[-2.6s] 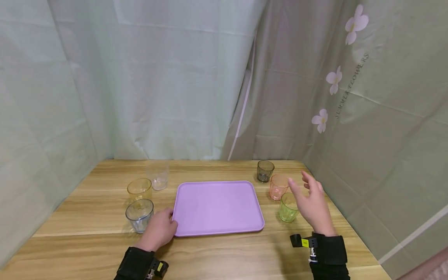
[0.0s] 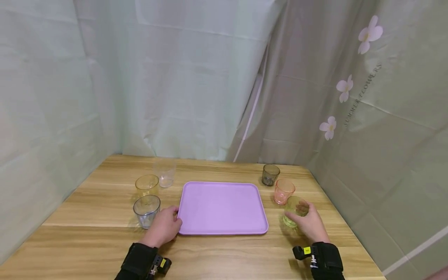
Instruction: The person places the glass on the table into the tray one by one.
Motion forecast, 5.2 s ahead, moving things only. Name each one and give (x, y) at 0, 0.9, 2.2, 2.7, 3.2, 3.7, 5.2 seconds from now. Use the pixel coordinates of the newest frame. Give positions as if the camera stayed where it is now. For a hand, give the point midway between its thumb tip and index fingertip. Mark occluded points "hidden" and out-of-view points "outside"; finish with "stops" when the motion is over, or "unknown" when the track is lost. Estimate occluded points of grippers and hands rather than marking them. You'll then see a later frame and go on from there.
green glass cup: (294, 212) (298, 199) (286, 183) (280, 180) (276, 178) (271, 177) (256, 176)
right hand: (286, 208) (289, 195) (277, 178) (272, 176) (267, 175) (262, 173) (248, 172)

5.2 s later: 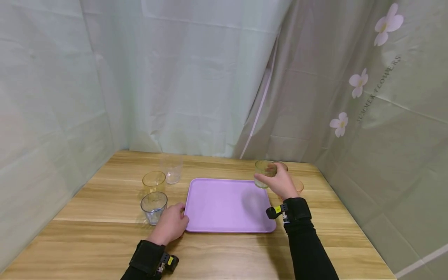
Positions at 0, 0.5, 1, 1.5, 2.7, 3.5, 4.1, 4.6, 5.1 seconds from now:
green glass cup: (264, 174) (260, 175) (255, 177) (250, 178) (236, 180) (229, 180) (224, 181) (217, 181) (214, 181)
right hand: (255, 170) (250, 172) (246, 174) (241, 174) (227, 177) (219, 179) (215, 179) (209, 178) (205, 178)

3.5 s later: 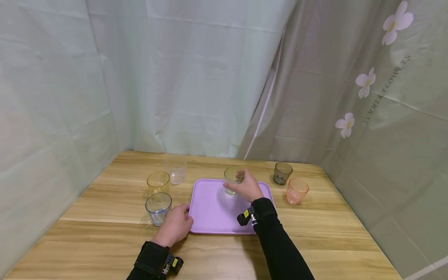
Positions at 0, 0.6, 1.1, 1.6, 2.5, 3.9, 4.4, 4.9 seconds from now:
green glass cup: (233, 180) (228, 182) (221, 182) (218, 182) (210, 182) stops
right hand: (223, 179) (219, 180) (213, 179) (209, 179) (201, 178) (202, 178) (209, 176) (218, 173)

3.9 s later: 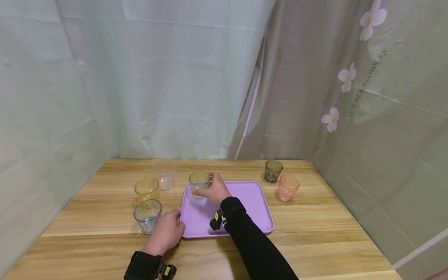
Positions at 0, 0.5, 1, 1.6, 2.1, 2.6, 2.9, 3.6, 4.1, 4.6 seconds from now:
right hand: (193, 181) (200, 178) (209, 175) (222, 173) (235, 169) (249, 162) (260, 158) (277, 155) (286, 157) (289, 167)

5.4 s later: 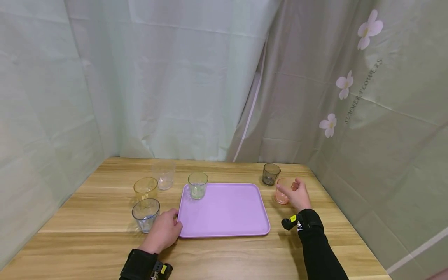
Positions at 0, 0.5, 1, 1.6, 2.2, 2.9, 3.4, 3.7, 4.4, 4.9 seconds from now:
pink-orange glass cup: (284, 191) (284, 191) (284, 192) (284, 191) (285, 190) (286, 188) (282, 185) (280, 183) (275, 181) (271, 179)
right hand: (281, 183) (278, 184) (276, 188) (276, 188) (278, 186) (279, 184) (276, 180) (274, 178) (270, 177) (266, 175)

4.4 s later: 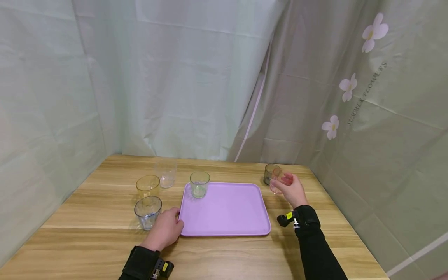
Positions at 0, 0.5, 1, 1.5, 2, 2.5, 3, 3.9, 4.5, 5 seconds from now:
pink-orange glass cup: (279, 182) (275, 180) (271, 180) (267, 179) (262, 179) (256, 181) (251, 183) (242, 183) (236, 184) (231, 184)
right hand: (272, 177) (267, 176) (264, 175) (259, 176) (254, 176) (248, 177) (243, 178) (234, 180) (227, 180) (222, 180)

